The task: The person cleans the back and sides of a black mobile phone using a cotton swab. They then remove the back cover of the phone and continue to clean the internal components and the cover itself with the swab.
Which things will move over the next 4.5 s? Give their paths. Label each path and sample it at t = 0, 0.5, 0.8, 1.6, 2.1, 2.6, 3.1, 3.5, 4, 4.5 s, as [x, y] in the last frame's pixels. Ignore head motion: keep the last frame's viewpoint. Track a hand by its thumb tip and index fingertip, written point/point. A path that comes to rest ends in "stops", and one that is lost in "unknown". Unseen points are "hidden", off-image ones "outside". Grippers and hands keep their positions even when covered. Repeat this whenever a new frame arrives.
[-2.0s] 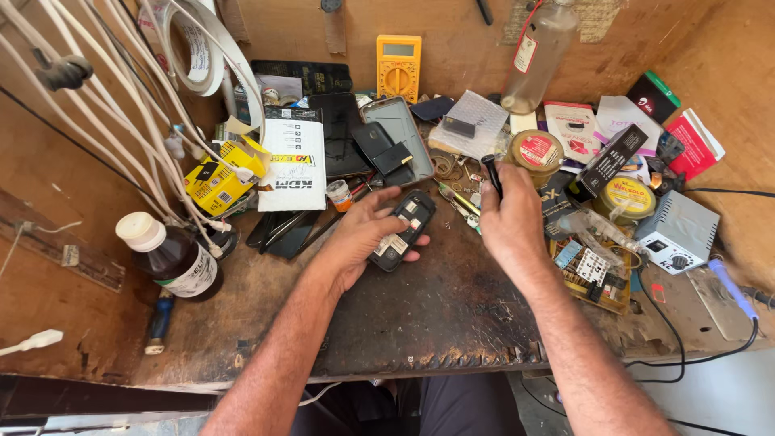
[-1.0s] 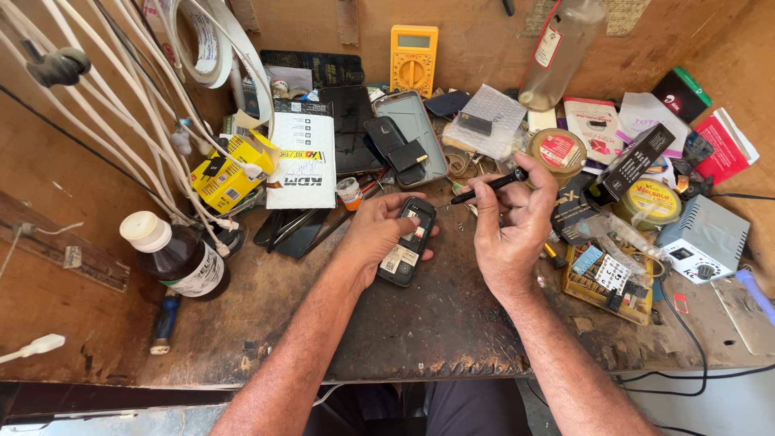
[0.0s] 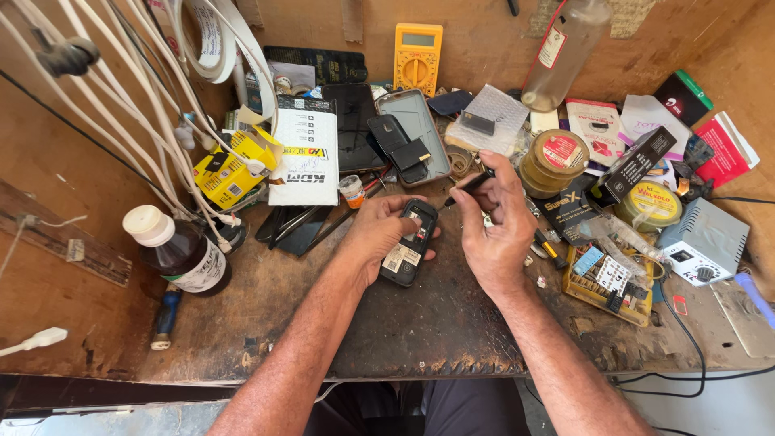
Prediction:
black precision screwdriver: [469, 187] [468, 182] [466, 180] [469, 175] [477, 177] [478, 178] [489, 181] [476, 201] [465, 208] [458, 204]
right hand: [456, 191]/[485, 153] [463, 186]/[484, 142] [457, 175]/[477, 138] [466, 164]/[481, 128] [481, 174]/[495, 134] [468, 172]/[493, 130] [485, 188]/[516, 135] [459, 207]/[467, 198] [449, 214]/[460, 210] [452, 218]/[464, 211]

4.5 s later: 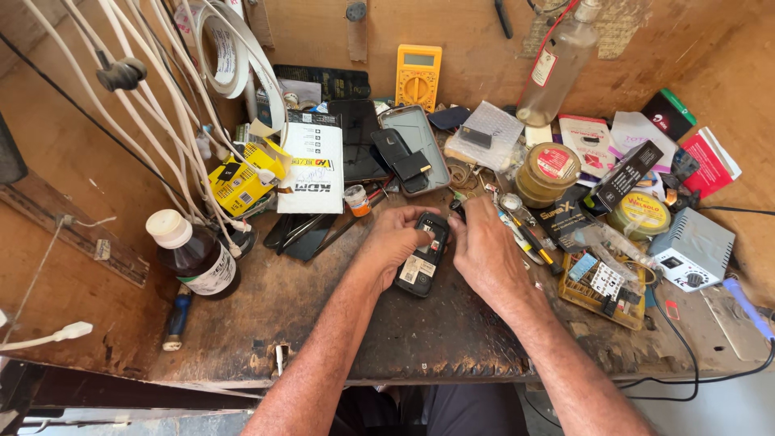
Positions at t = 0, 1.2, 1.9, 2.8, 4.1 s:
black precision screwdriver: [459, 211] [474, 185] [467, 188] [452, 182] [452, 180]
right hand: [453, 225]/[464, 218] [472, 186]/[501, 152] [462, 190]/[490, 160] [437, 193]/[468, 150] [457, 174]/[465, 138]

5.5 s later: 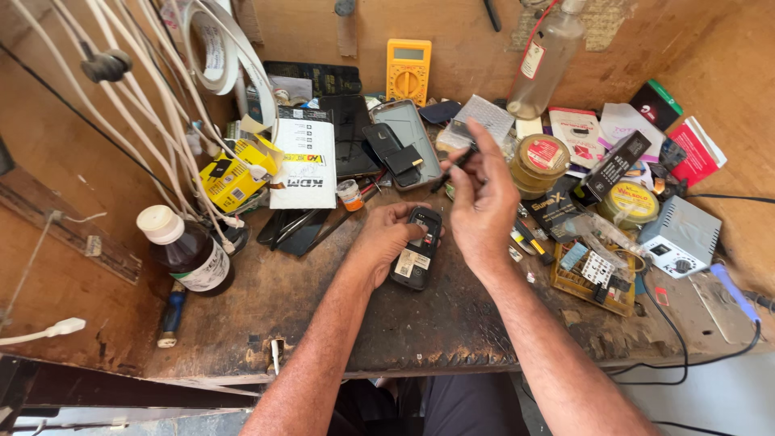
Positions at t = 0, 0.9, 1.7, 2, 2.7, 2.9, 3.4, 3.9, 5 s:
black keypad mobile phone: [417, 247] [415, 251] [415, 249] [411, 247] [413, 241] [410, 241] [424, 229] [410, 212] [421, 234]
black precision screwdriver: [453, 170] [437, 196] [446, 203] [495, 195] [512, 215] [501, 204] [505, 213] stops
left hand: [424, 231]/[429, 207] [424, 234]/[431, 213] [423, 230]/[428, 210] [417, 222]/[419, 210] [391, 206]/[418, 206] [389, 205]/[420, 209] [416, 229]/[423, 213] [373, 193]/[378, 195] [421, 189]/[417, 187]
right hand: [453, 171]/[471, 123] [420, 203]/[430, 196] [444, 217]/[457, 214] [477, 195]/[486, 195] [486, 222]/[487, 205] [481, 214]/[477, 192] [521, 217]/[519, 214] [502, 223]/[511, 218] [494, 228]/[489, 222]

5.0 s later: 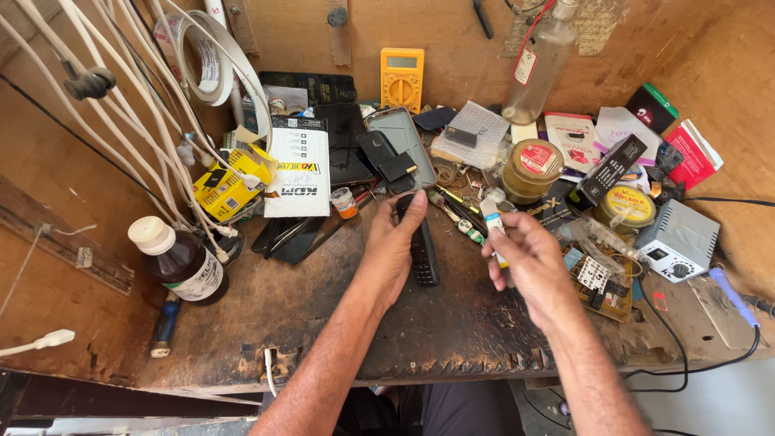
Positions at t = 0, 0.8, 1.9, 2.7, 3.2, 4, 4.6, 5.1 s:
black keypad mobile phone: [419, 242] [414, 242] [407, 231] stops
small metal pry blade with blue and white wrap: [494, 225] [493, 195] [452, 207] [432, 222] [437, 232] [442, 242] [445, 244] [436, 240]
left hand: [419, 197]/[416, 195] [435, 219]/[398, 196] [406, 191]/[402, 180] [403, 188]/[404, 184] stops
right hand: [493, 236]/[488, 230] [515, 223]/[499, 187] [454, 211]/[459, 224] [428, 226]/[429, 204] [428, 232]/[426, 211] [442, 248]/[439, 233] [436, 245]/[436, 229] [436, 241]/[433, 230]

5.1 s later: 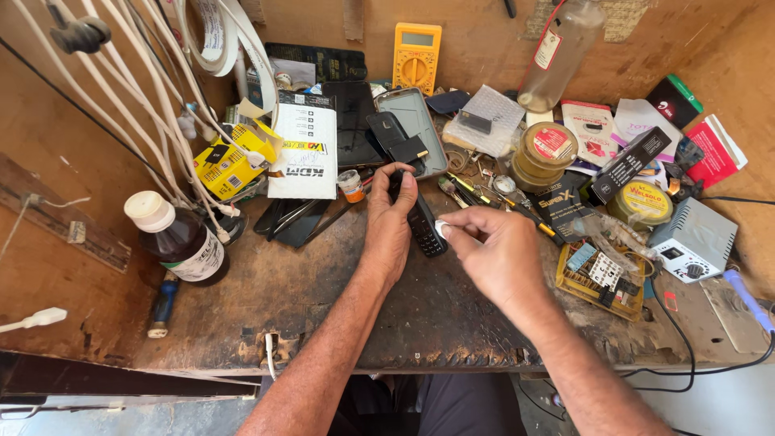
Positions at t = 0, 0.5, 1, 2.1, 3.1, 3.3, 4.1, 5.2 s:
right hand: [445, 230]/[442, 219] [445, 231]/[442, 221] [447, 230]/[447, 218] [451, 226]/[452, 211] [443, 224]/[445, 215] [441, 221]/[444, 213] [448, 218]/[445, 212] [435, 213]/[436, 200]

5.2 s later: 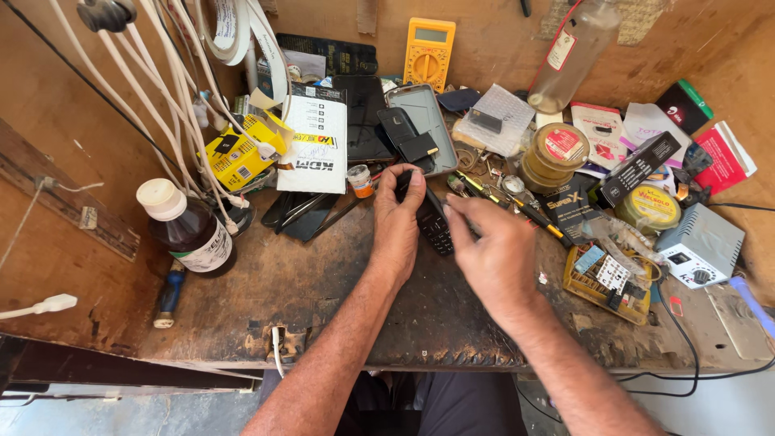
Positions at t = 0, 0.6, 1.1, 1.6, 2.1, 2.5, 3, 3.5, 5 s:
black keypad mobile phone: [431, 216] [434, 217] [454, 193] [447, 191] [447, 193] [448, 196] stops
small metal pry blade with blue and white wrap: [463, 224] [472, 217] [498, 256] [516, 234] [486, 249] [487, 247] [490, 243] [495, 245] [510, 218]
left hand: [418, 172]/[421, 173] [421, 174]/[422, 169] [429, 175]/[446, 160] [432, 173]/[429, 152] [437, 177]/[436, 155] [439, 179]/[439, 157] [447, 183]/[435, 155] [450, 188]/[434, 156] [449, 191]/[423, 153]
right hand: [449, 211]/[450, 198] [467, 206]/[464, 204] [489, 212]/[482, 226] [489, 211]/[493, 196] [478, 233]/[467, 199] [482, 234]/[467, 201] [475, 232]/[464, 203] [470, 233]/[466, 207] [514, 196]/[488, 208]

